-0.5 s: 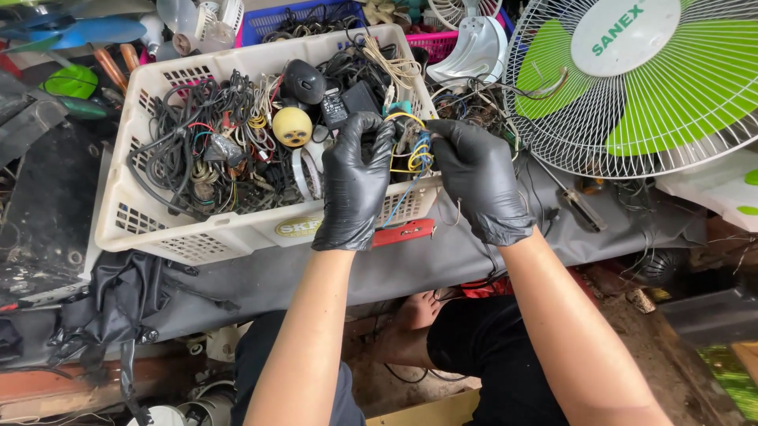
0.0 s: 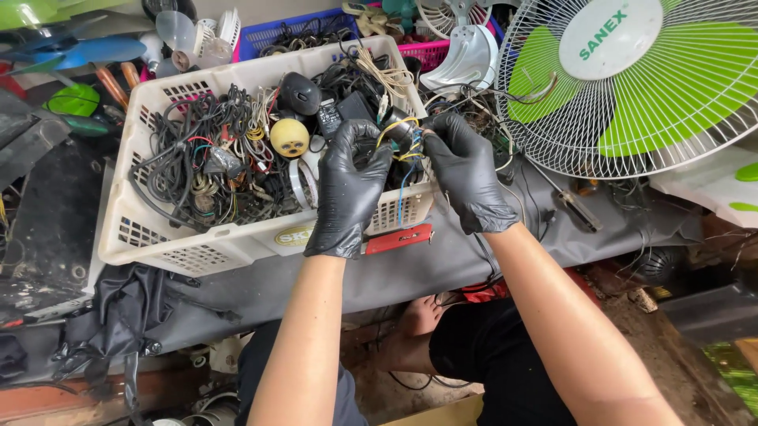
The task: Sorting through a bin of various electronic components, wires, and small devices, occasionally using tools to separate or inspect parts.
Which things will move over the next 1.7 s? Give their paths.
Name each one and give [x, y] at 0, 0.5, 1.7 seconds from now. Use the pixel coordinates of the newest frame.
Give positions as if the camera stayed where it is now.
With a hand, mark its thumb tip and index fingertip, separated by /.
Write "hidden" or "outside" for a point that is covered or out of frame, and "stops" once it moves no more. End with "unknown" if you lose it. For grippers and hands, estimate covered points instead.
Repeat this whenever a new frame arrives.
small component with yellow and blue wires: [403, 140] [380, 146] [384, 171]
left hand: [385, 146]/[376, 137] [360, 132]/[364, 125] [362, 126]/[377, 136]
right hand: [427, 136]/[423, 135] [412, 130]/[410, 143] [381, 129]/[380, 117]

